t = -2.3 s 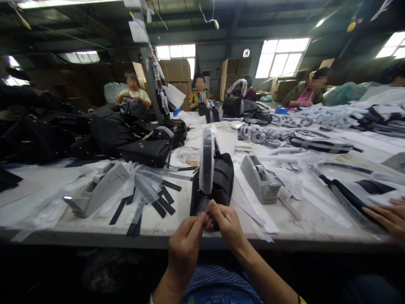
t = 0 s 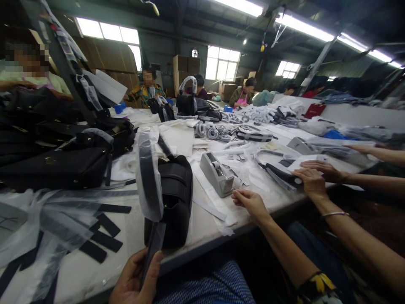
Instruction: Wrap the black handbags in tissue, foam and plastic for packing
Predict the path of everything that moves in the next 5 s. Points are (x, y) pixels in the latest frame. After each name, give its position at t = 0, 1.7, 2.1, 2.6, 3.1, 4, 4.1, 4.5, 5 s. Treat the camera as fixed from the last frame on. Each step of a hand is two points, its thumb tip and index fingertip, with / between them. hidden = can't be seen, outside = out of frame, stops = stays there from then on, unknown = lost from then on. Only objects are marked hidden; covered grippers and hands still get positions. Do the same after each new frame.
clear plastic strap sleeve: (154, 249) (149, 263) (154, 263) (149, 264) (152, 261) (161, 250) (162, 249) (162, 249) (194, 235)
left hand: (160, 254)/(152, 248) (155, 263)/(171, 266) (161, 258)/(171, 270) (158, 256)/(167, 281) (160, 258)/(167, 273) unknown
right hand: (232, 191)/(231, 193) (162, 244)/(163, 242) (157, 248)/(153, 254) (160, 278)/(145, 262) (150, 256)/(146, 258) (205, 215)/(197, 210) (217, 201)/(211, 197) (190, 223)/(186, 206) (193, 233)/(209, 193)

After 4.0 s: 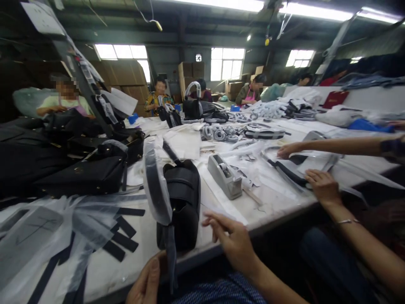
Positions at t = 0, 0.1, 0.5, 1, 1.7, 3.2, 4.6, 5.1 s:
black handbag with gold clasp: (179, 205) (180, 205) (180, 205) (183, 206) (166, 248) (177, 232) hidden (176, 227)
white tissue sheet: hidden hidden hidden hidden hidden hidden (185, 141) (160, 225)
clear plastic strap sleeve: (171, 252) (171, 251) (171, 251) (201, 239) hidden hidden hidden hidden
right hand: (213, 219)/(205, 214) (225, 205)/(219, 201) (198, 227)/(194, 210) (202, 237)/(216, 197) (214, 210)/(212, 193) (211, 237)/(185, 231) (193, 128)/(194, 128) (192, 248)/(177, 245)

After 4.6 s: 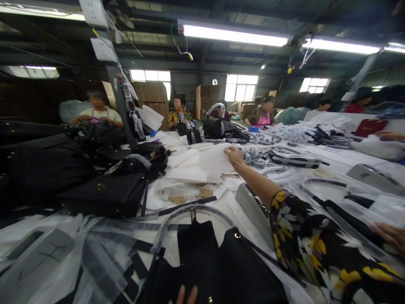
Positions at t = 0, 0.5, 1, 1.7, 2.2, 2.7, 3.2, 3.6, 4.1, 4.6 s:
black handbag with gold clasp: hidden (202, 280) (203, 289) (206, 297) (206, 297) (206, 297) (206, 297) (206, 297) (206, 297) (203, 289)
white tissue sheet: (212, 163) (190, 284) (195, 291) (208, 289) (207, 288) (208, 286) (206, 282) (204, 285) (201, 252) (202, 257)
right hand: (224, 150)/(223, 149) outside outside outside/(207, 294) outside outside outside/(211, 293) outside/(214, 287) (221, 245)/(212, 237) (217, 237)/(214, 238)

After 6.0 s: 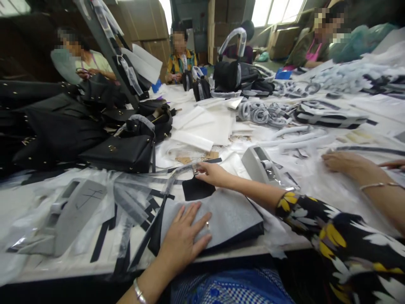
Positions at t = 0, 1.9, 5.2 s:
right hand: (198, 177)/(195, 168) (200, 147)/(196, 137) (294, 146)/(286, 134)

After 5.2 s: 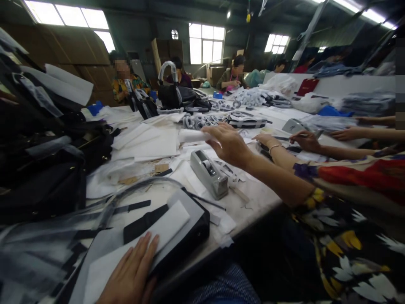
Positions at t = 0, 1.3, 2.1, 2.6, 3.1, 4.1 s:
black handbag with gold clasp: hidden (145, 260) (149, 254) hidden hidden (126, 230)
white tissue sheet: hidden (131, 250) (137, 242) hidden hidden (99, 218)
white foam strip: hidden (144, 243) (140, 257) hidden hidden (103, 223)
right hand: (208, 143)/(201, 135) outside (185, 243)/(176, 240) (195, 263)/(197, 252) (182, 282)/(183, 263) (186, 211)/(185, 213)

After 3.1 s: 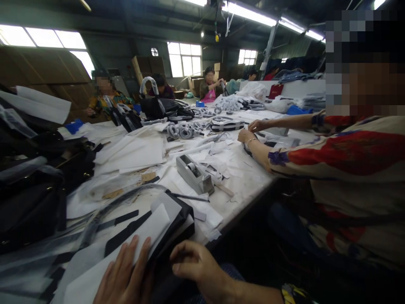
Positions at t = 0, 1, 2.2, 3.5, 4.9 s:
black handbag with gold clasp: hidden (112, 236) (103, 235) (119, 235) (127, 270)
white tissue sheet: hidden (83, 227) (72, 225) (80, 247) (121, 262)
white foam strip: hidden (87, 231) (73, 232) (99, 230) (127, 267)
right hand: (171, 274)/(173, 259) (176, 213)/(176, 215) (159, 265)/(161, 224) (160, 195)/(151, 189) unknown

